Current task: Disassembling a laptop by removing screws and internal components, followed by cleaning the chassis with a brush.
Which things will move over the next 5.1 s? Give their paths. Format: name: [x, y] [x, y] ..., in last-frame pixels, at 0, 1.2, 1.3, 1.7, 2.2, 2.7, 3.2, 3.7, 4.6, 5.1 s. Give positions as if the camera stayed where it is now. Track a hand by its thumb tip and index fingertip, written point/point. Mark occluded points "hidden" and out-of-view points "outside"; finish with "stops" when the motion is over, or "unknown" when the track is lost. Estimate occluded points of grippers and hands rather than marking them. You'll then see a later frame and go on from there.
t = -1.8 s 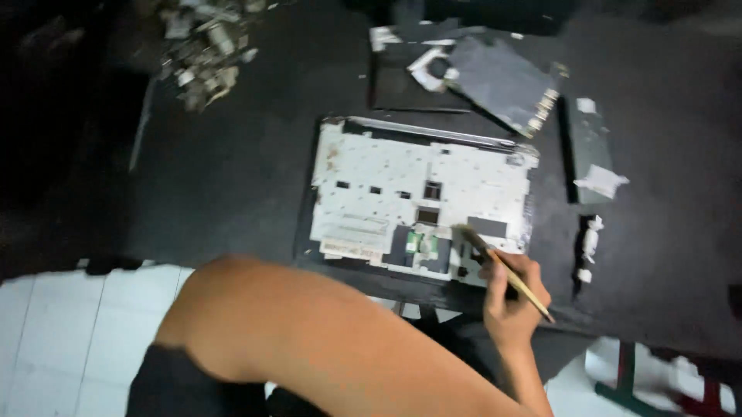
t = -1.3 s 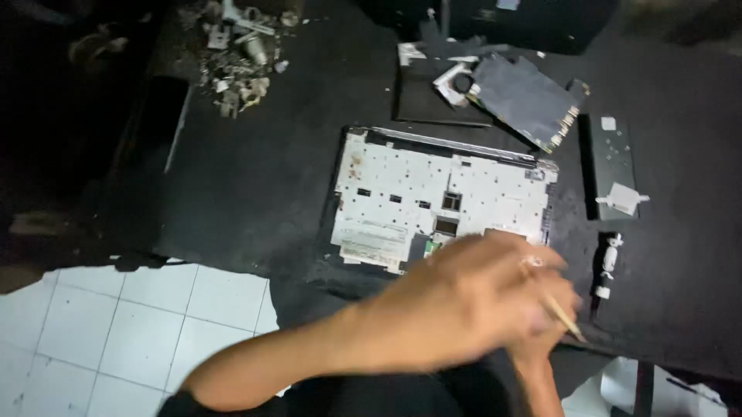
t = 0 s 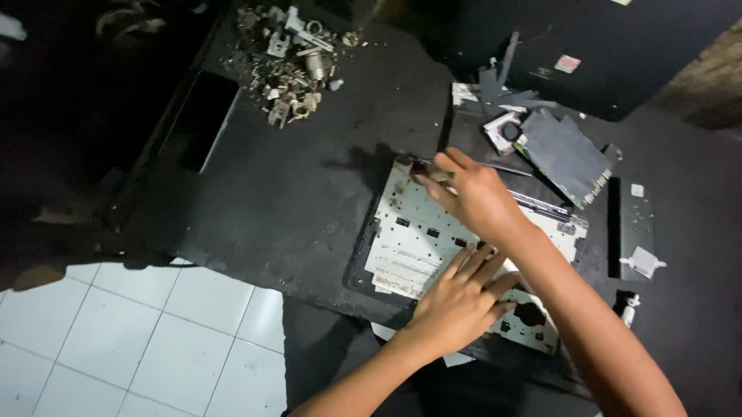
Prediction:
wooden-handled paintbrush: [438, 176] [616, 248] [603, 276] [598, 384] [405, 308] [526, 298] [499, 265] [457, 318] [491, 320] [392, 275]
left hand: [515, 308]/[521, 270] [526, 310]/[529, 281] [526, 312]/[530, 283] [519, 309]/[532, 285] [432, 253]/[443, 219] [431, 250]/[442, 216] [430, 250]/[440, 216] [431, 248]/[439, 215] [428, 251]/[438, 216] [440, 293]/[439, 293]
right hand: [426, 187]/[433, 179] [602, 248]/[609, 258] [585, 271]/[596, 281] [582, 366]/[581, 374] [392, 320]/[402, 316] [514, 294]/[526, 297] [487, 262]/[489, 269] [456, 309]/[458, 316] [481, 319]/[484, 318] [362, 273]/[374, 279]

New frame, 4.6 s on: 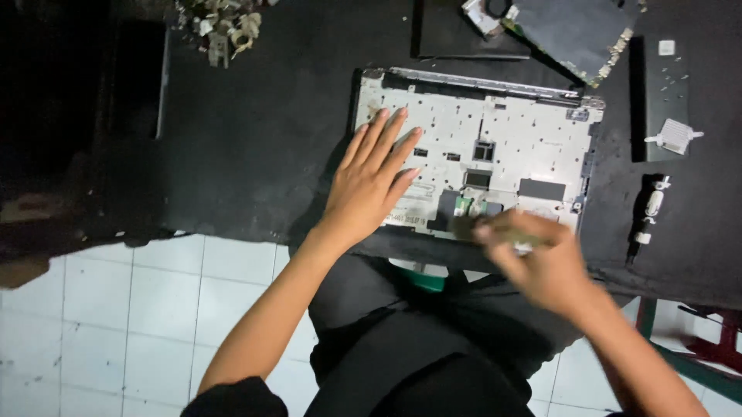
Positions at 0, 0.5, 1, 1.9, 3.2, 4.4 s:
wooden-handled paintbrush: [499, 233] [386, 205] [348, 193] [635, 115] [466, 254] [436, 169]
left hand: [419, 172]/[423, 130] [442, 215]/[440, 215] [473, 203]/[509, 179] [507, 218]/[521, 188] [428, 172]/[432, 128] [391, 156]/[407, 110]
right hand: [486, 233]/[491, 232] [354, 210]/[368, 213] [343, 199]/[369, 208] [619, 111]/[639, 131] [458, 246]/[467, 262] [423, 163]/[430, 164]

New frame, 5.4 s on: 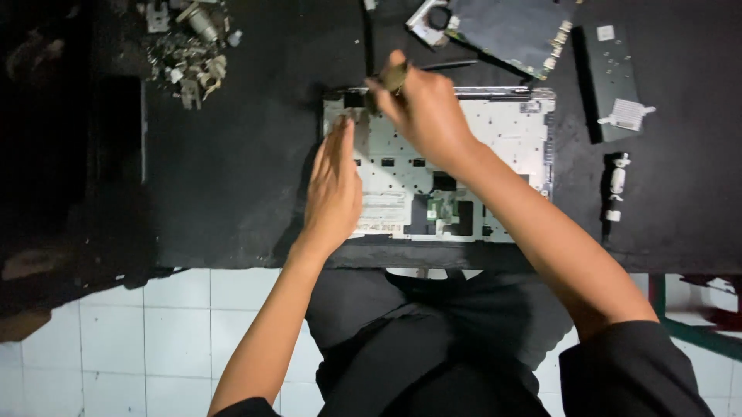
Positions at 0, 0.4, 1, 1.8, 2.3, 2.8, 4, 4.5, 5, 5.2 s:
wooden-handled paintbrush: [387, 85] [564, 100] [588, 240] [471, 175] [423, 119] [319, 242] [582, 178] [573, 178] hidden hidden
black and silver screwdriver: [616, 195] [616, 195] [616, 195] [616, 195] [616, 195] [616, 195] [616, 195] [624, 183] [605, 53] [614, 54]
left hand: [350, 169]/[353, 123] [349, 167]/[361, 126] [354, 167]/[370, 128] [346, 171]/[366, 129] [439, 197]/[443, 178] [466, 206]/[465, 166] [468, 208]/[472, 169] [468, 208]/[472, 170] [464, 206]/[468, 169] [463, 203]/[467, 167]
right hand: [377, 84]/[388, 93] [544, 95]/[556, 107] [571, 223]/[574, 237] [465, 171]/[461, 190] [405, 119]/[412, 123] [316, 231]/[310, 223] [589, 176]/[622, 186] [606, 195]/[631, 208] [581, 55]/[667, 14] [591, 61]/[668, 24]

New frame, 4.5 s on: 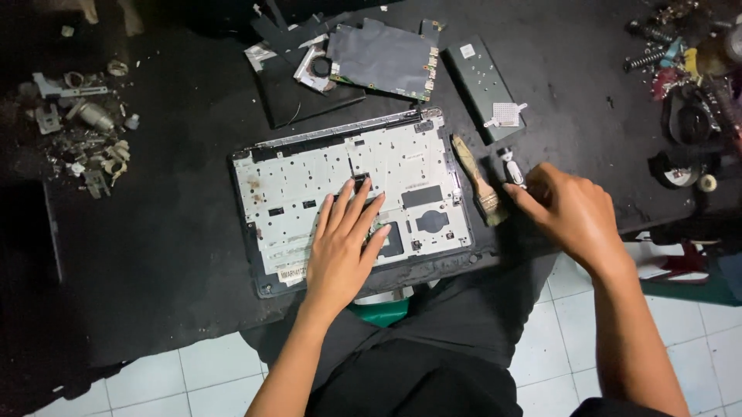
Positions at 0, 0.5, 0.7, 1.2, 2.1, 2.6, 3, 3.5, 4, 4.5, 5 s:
black and silver screwdriver: [516, 176] [457, 75] [470, 74] [472, 74] [462, 83] [453, 83] stops
right hand: [506, 189]/[532, 195] [443, 77]/[486, 37] [455, 79]/[496, 43] [456, 81]/[497, 47] [440, 91]/[483, 56] [441, 95]/[469, 61] [429, 94]/[466, 62] [441, 85]/[473, 56] [443, 93]/[471, 63] stops

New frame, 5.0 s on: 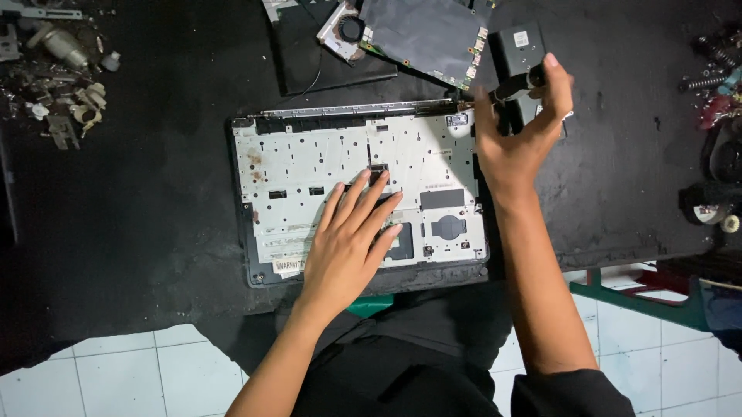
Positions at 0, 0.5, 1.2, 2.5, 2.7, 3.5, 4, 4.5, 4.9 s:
black and silver screwdriver: [512, 87] [516, 87] [521, 85] [534, 82] [537, 80] [530, 82] [533, 79] [545, 82] [557, 94]
left hand: [399, 231]/[403, 191] [399, 231]/[403, 191] [399, 231]/[403, 191] [458, 129]/[467, 102] [462, 122]/[463, 107] [464, 118]/[459, 100] [462, 118]/[458, 101] [462, 117]/[464, 97] [470, 112]/[471, 100]
right hand: [491, 90]/[549, 62] [487, 87]/[555, 64] [491, 83]/[561, 61] [503, 86]/[583, 48] [502, 86]/[581, 49] [498, 83]/[570, 55] [496, 83]/[576, 51] [509, 82]/[594, 54] [522, 87]/[616, 70]

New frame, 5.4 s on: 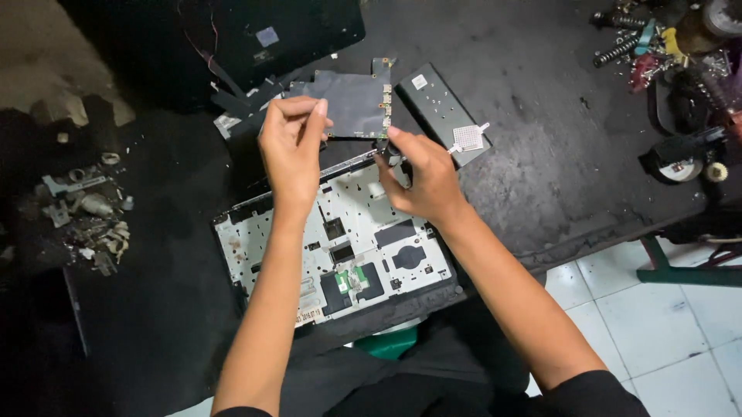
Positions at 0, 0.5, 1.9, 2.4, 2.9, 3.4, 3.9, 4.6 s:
black and silver screwdriver: [392, 160] [405, 159] [402, 167] [358, 109] [188, 197] [199, 194] [198, 209] [196, 197]
left hand: [324, 105]/[317, 111] [424, 89]/[431, 77] [374, 102]/[380, 91] [305, 285]/[276, 243] [296, 283]/[271, 251] [292, 281]/[273, 251] [296, 281]/[277, 251] [295, 279]/[271, 246]
right hand: [382, 157]/[390, 129] [396, 159]/[413, 152] [396, 158]/[411, 154] [335, 122]/[359, 75] [186, 208]/[166, 169] [203, 205]/[180, 170] [203, 215]/[171, 189] [202, 207]/[177, 174]

